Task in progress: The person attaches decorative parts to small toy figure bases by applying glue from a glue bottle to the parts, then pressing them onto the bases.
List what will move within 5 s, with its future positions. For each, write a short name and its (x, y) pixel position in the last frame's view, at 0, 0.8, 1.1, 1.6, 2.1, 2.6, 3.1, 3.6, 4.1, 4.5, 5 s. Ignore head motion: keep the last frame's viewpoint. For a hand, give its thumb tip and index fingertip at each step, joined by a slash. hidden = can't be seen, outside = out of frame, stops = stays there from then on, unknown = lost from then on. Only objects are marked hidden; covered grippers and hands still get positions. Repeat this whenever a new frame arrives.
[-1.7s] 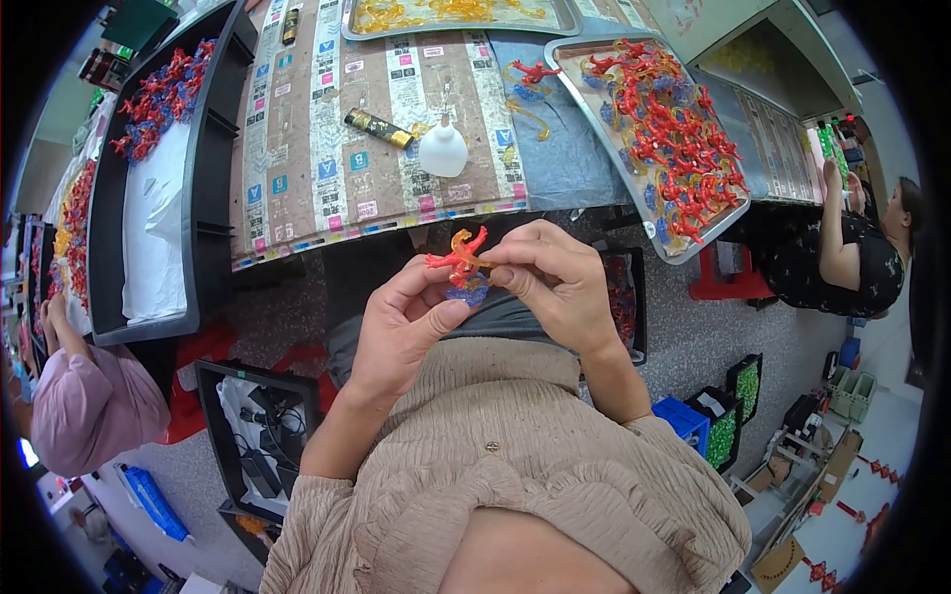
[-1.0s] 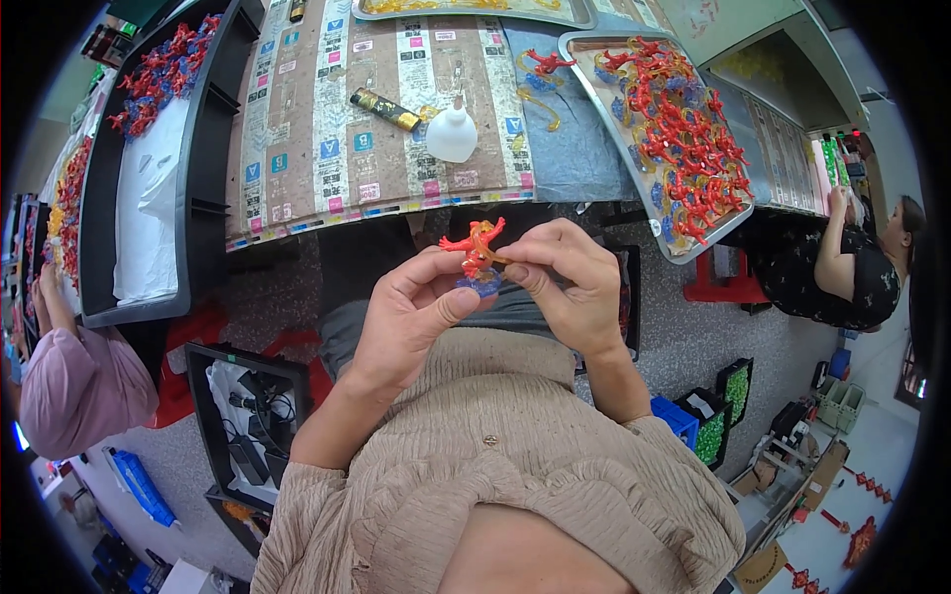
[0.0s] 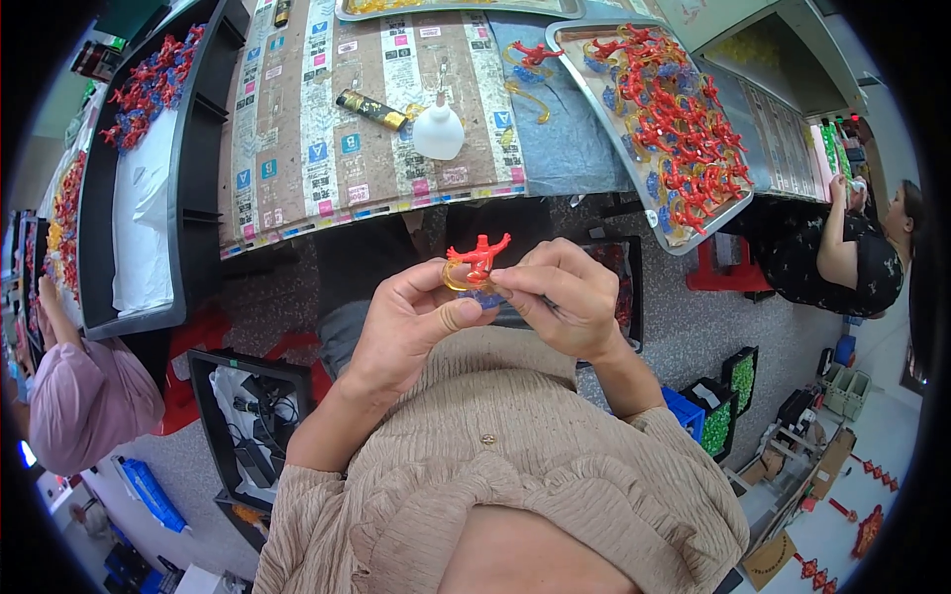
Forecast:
red toy figure on blue base: (480, 267) (486, 282) (495, 285) (493, 285) (484, 272) (487, 256) (490, 249) (503, 246) (503, 240) (500, 262) (438, 249)
translucent yellow swirl decoration: (459, 282) (466, 297) (476, 301) (470, 297) (458, 263) (484, 268) (491, 265) (492, 272) (492, 280) (492, 286) (434, 274)
left hand: (478, 307)/(484, 271) (491, 326)/(495, 281) (496, 333)/(499, 288) (499, 320)/(500, 289) (475, 279)/(491, 272) (486, 279)/(481, 251) (482, 275)/(481, 243) (483, 271)/(490, 249) (483, 270)/(491, 240) (480, 293)/(485, 257) (431, 276)/(425, 239)
right hand: (505, 287)/(501, 273) (505, 298)/(506, 292) (508, 305)/(515, 301) (502, 308)/(509, 303) (501, 304)/(493, 286) (492, 278)/(496, 265) (491, 274)/(501, 272) (507, 270)/(517, 280) (507, 270)/(488, 233) (499, 303)/(463, 245) (458, 272)/(445, 221)

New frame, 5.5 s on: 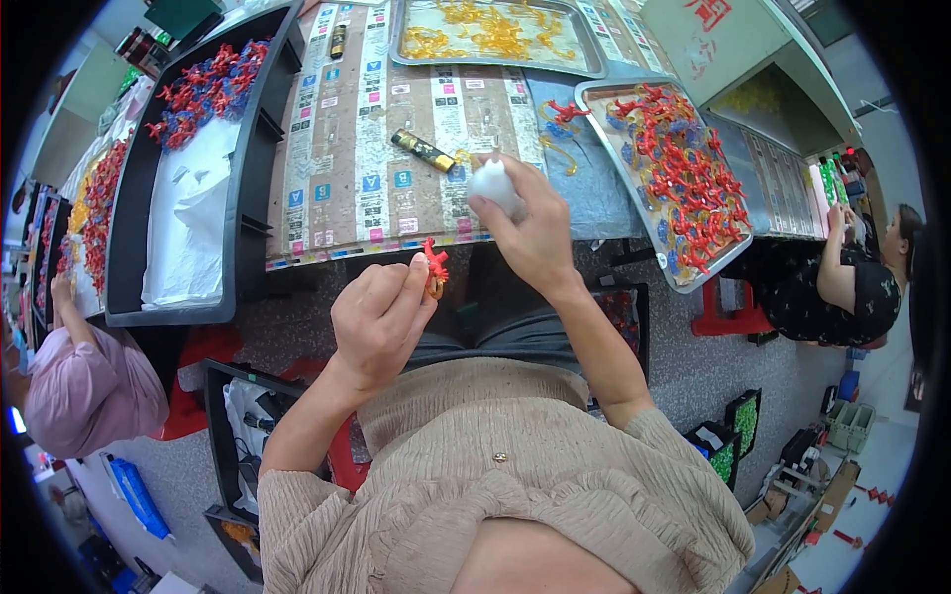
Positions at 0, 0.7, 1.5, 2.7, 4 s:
red toy figure on blue base: (434, 269) (451, 270) (445, 273) (462, 295) (443, 310)
translucent yellow swirl decoration: (434, 287) (450, 290) (440, 290) (444, 299) (438, 318)
white glue bottle: (493, 186) (557, 307) (561, 307) (560, 319) (570, 327)
left hand: (422, 290)/(424, 258) (433, 290)/(442, 259) (438, 292)/(441, 267) (451, 311)/(460, 283) (436, 334)/(454, 296)
right hand: (474, 207)/(491, 159) (528, 331)/(558, 288) (528, 327)/(559, 288) (529, 340)/(559, 299) (541, 349)/(567, 308)

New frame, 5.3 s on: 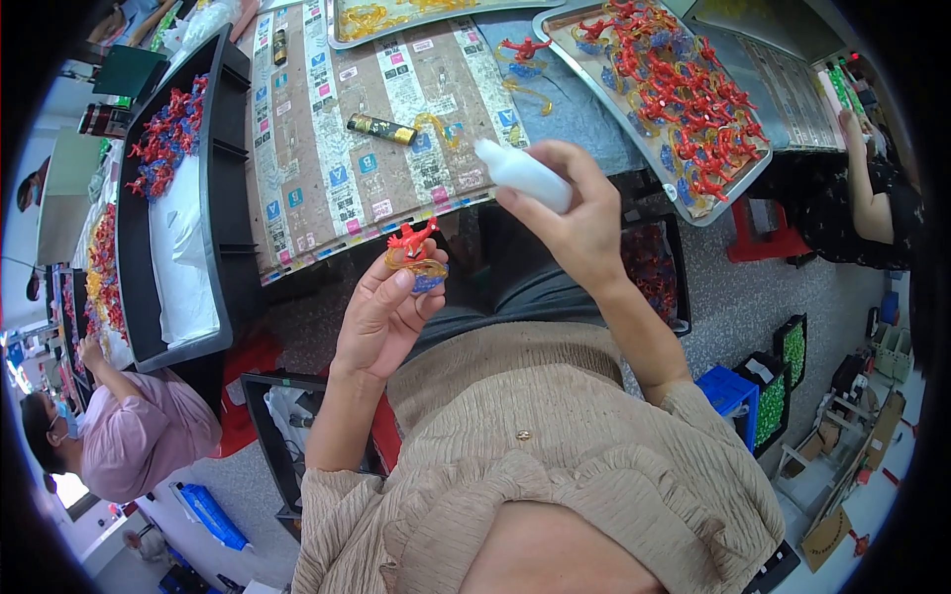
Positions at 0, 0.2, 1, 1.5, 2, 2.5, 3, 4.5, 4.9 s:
red toy figure on blue base: (418, 254) (418, 249) (458, 258) (474, 247) (516, 231) (584, 95) (577, 99) stops
translucent yellow swirl decoration: (418, 266) (418, 260) (446, 273) (461, 261) (499, 241) hidden hidden hidden hidden
white glue bottle: (523, 175) (469, 132) (463, 124) stops
red toy figure on blue base: hidden hidden hidden hidden hidden hidden hidden (194, 148) (177, 160)
left hand: (402, 273)/(423, 238) (401, 267)/(423, 237) (461, 294)/(464, 250) (476, 273)/(478, 241) (520, 254)/(525, 225) (489, 293)/(495, 266) (224, 263)/(224, 239) (200, 154)/(190, 135) (184, 162)/(179, 154)
right hand: (504, 191)/(529, 153) (462, 149)/(479, 113) (489, 275)/(488, 259) (505, 260)/(506, 246) (547, 234)/(547, 216) (589, 114)/(597, 109) (609, 127)/(617, 110) (553, 228)/(553, 196) (565, 232)/(566, 203)

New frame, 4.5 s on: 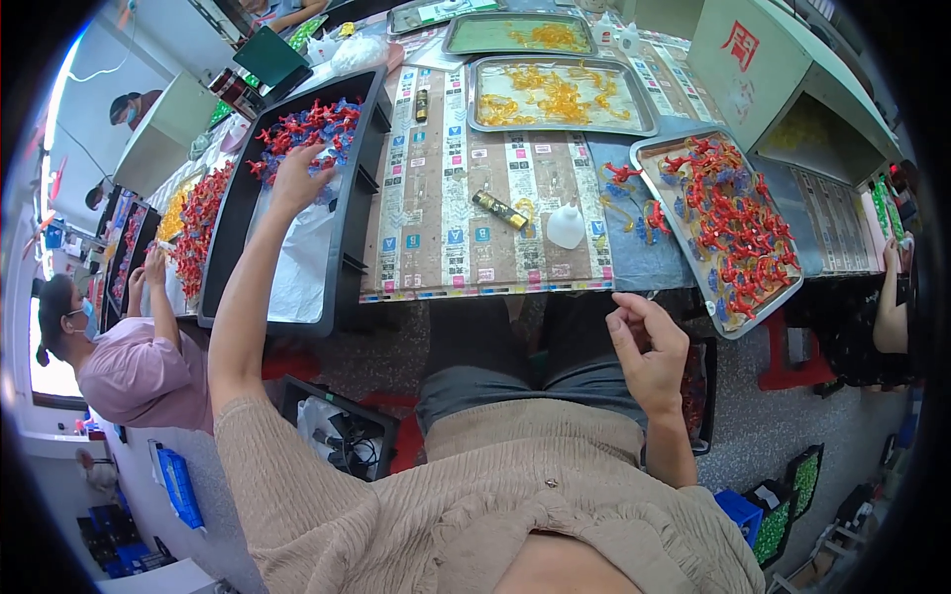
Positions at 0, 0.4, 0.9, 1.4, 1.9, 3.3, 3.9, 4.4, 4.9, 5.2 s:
white glue bottle: (565, 226) (565, 226) (565, 226) (565, 226) (565, 226) (636, 337) (635, 354) stops
red toy figure on blue base: (321, 162) (303, 165) (421, 272) (532, 312) (478, 311) (513, 315) (527, 326) stops
left hand: (325, 170)/(321, 149) (309, 170)/(306, 160) (425, 277)/(424, 250) (534, 342)/(536, 304) (486, 323)/(486, 295) (513, 321)/(524, 296) (527, 337)/(533, 313) (531, 342)/(531, 319) (530, 336)/(538, 311) (531, 340)/(541, 307)
right hand: (614, 320)/(620, 295) (622, 327)/(627, 303) (523, 329)/(526, 278) (542, 332)/(525, 299) (577, 248)/(602, 211) (622, 352)/(638, 320) (613, 372)/(640, 337) (609, 372)/(634, 340) (616, 367)/(640, 337) unknown

